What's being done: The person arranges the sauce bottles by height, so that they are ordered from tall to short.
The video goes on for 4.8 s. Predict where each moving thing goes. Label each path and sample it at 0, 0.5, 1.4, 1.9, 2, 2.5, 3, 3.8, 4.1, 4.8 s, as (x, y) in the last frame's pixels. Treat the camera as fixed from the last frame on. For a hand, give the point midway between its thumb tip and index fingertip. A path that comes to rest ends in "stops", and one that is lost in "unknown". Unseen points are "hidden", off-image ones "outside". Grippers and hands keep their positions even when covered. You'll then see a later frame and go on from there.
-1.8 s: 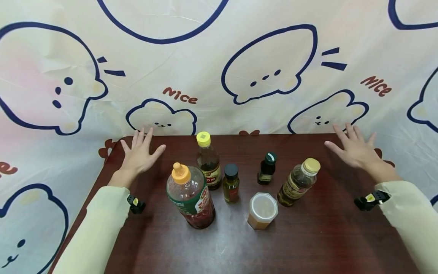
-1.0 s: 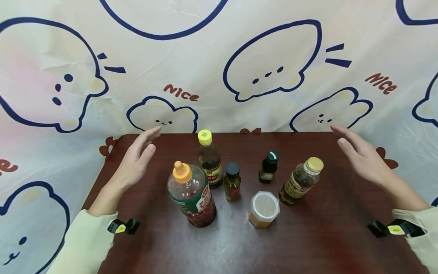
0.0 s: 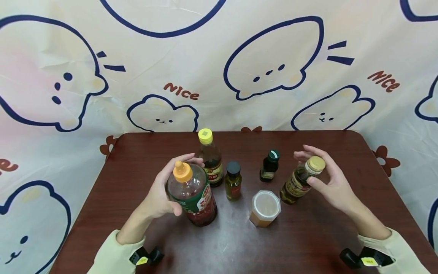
large red sauce bottle with orange nozzle: (194, 196) (193, 194) (173, 177) (163, 151) (163, 146) (170, 129) (171, 125) stops
left hand: (183, 177) (189, 178) (166, 156) (154, 126) (155, 121) (159, 103) (161, 98) (162, 97) (160, 99) (149, 121)

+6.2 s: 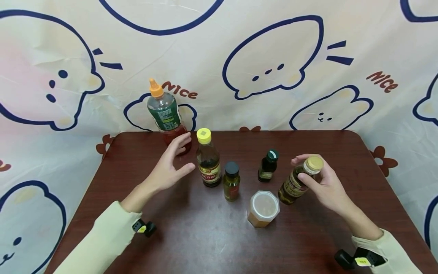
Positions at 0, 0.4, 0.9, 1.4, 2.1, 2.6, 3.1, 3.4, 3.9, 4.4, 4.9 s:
dark bottle with bright yellow cap: (209, 161) (209, 161) (209, 160) (210, 159) (212, 150) (216, 134) (220, 127) (223, 126) (221, 124) stops
oil bottle with gold cap: (299, 182) (299, 182) (299, 182) (299, 182) (299, 182) (299, 182) (299, 182) (299, 182) (299, 182) (299, 181) (303, 166)
left hand: (189, 148) (205, 143) (216, 151) (215, 151) (217, 138) (221, 121) (225, 112) (228, 112) (224, 111) stops
right hand: (293, 166) (294, 166) (294, 166) (294, 166) (295, 166) (294, 166) (294, 166) (294, 166) (294, 166) (295, 166) (302, 148)

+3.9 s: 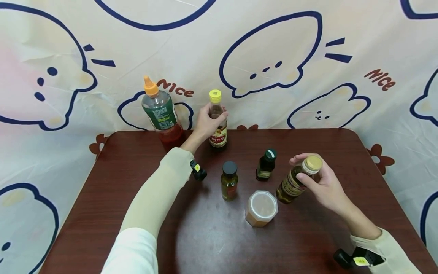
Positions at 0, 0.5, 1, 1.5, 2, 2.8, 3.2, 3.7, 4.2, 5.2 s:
oil bottle with gold cap: (297, 181) (297, 181) (302, 166) (301, 137) (280, 121) (251, 121) (248, 126) stops
right hand: (293, 166) (294, 165) (301, 147) (295, 114) (272, 97) (239, 103) (238, 107) (239, 109) (240, 109) (248, 111)

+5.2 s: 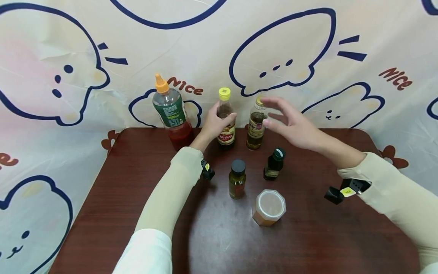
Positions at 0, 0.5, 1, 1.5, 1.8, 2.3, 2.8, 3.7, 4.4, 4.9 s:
slim oil bottle with black cap and red label: (237, 180) (237, 180) (237, 180) (237, 180) (237, 181) (236, 178) (244, 171) (274, 167) (305, 163) (312, 145)
right hand: (258, 110) (240, 146) (227, 166) (225, 175) (227, 177) (226, 172) (236, 163) (270, 158) (302, 150) (309, 131)

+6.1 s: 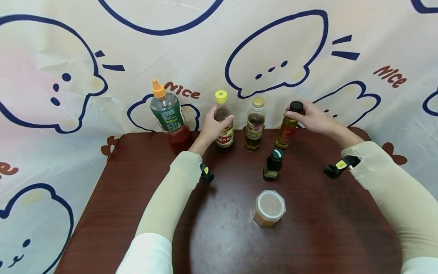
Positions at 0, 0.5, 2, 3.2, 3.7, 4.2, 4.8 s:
right hand: (281, 112) (279, 115) (281, 113) (298, 129) (279, 146) (265, 153) (258, 158)

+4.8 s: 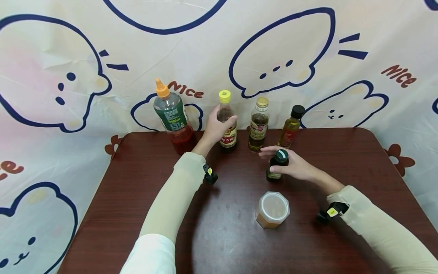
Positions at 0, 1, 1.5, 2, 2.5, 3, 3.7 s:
small dark bottle with green cap: (276, 165) (277, 166) (277, 166) (277, 166) (281, 164) (294, 156) (312, 144)
right hand: (261, 159) (263, 163) (264, 164) (264, 164) (269, 161) (281, 153) (299, 138)

